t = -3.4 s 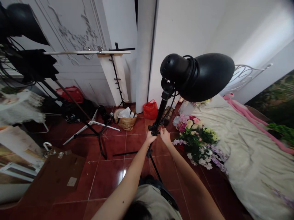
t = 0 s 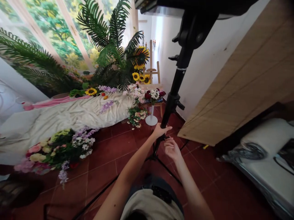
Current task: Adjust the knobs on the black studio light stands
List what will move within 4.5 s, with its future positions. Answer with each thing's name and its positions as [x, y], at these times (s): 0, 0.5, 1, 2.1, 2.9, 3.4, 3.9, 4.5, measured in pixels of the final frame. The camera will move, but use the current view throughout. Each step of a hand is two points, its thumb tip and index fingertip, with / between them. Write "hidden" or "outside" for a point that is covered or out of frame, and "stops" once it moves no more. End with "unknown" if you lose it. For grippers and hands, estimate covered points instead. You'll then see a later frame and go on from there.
black light stand with ZHEYU studio light: [172, 103] [172, 101] [171, 100] [172, 100] [171, 106] [166, 125] stops
left hand: [172, 128]/[166, 131] [171, 129]/[167, 131] [172, 128]/[169, 130] [171, 128]/[167, 130] [168, 139]/[165, 134] [169, 139]/[166, 136] [168, 138]/[164, 136] [165, 135]/[163, 137]
right hand: [170, 139]/[171, 141] [170, 139]/[171, 138] [171, 138]/[172, 138] [170, 134]/[176, 127] [164, 106]/[166, 103] [160, 125]/[162, 124] [159, 133]/[165, 125] [171, 139]/[171, 138]

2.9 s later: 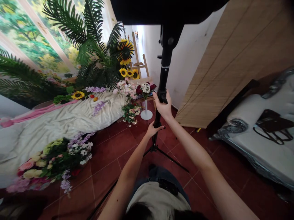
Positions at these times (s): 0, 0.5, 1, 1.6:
black light stand with ZHEYU studio light: [162, 95] [160, 114] stops
right hand: [154, 94]/[156, 92] [154, 115]/[156, 113] [154, 122]/[159, 114] [166, 126]/[166, 125]

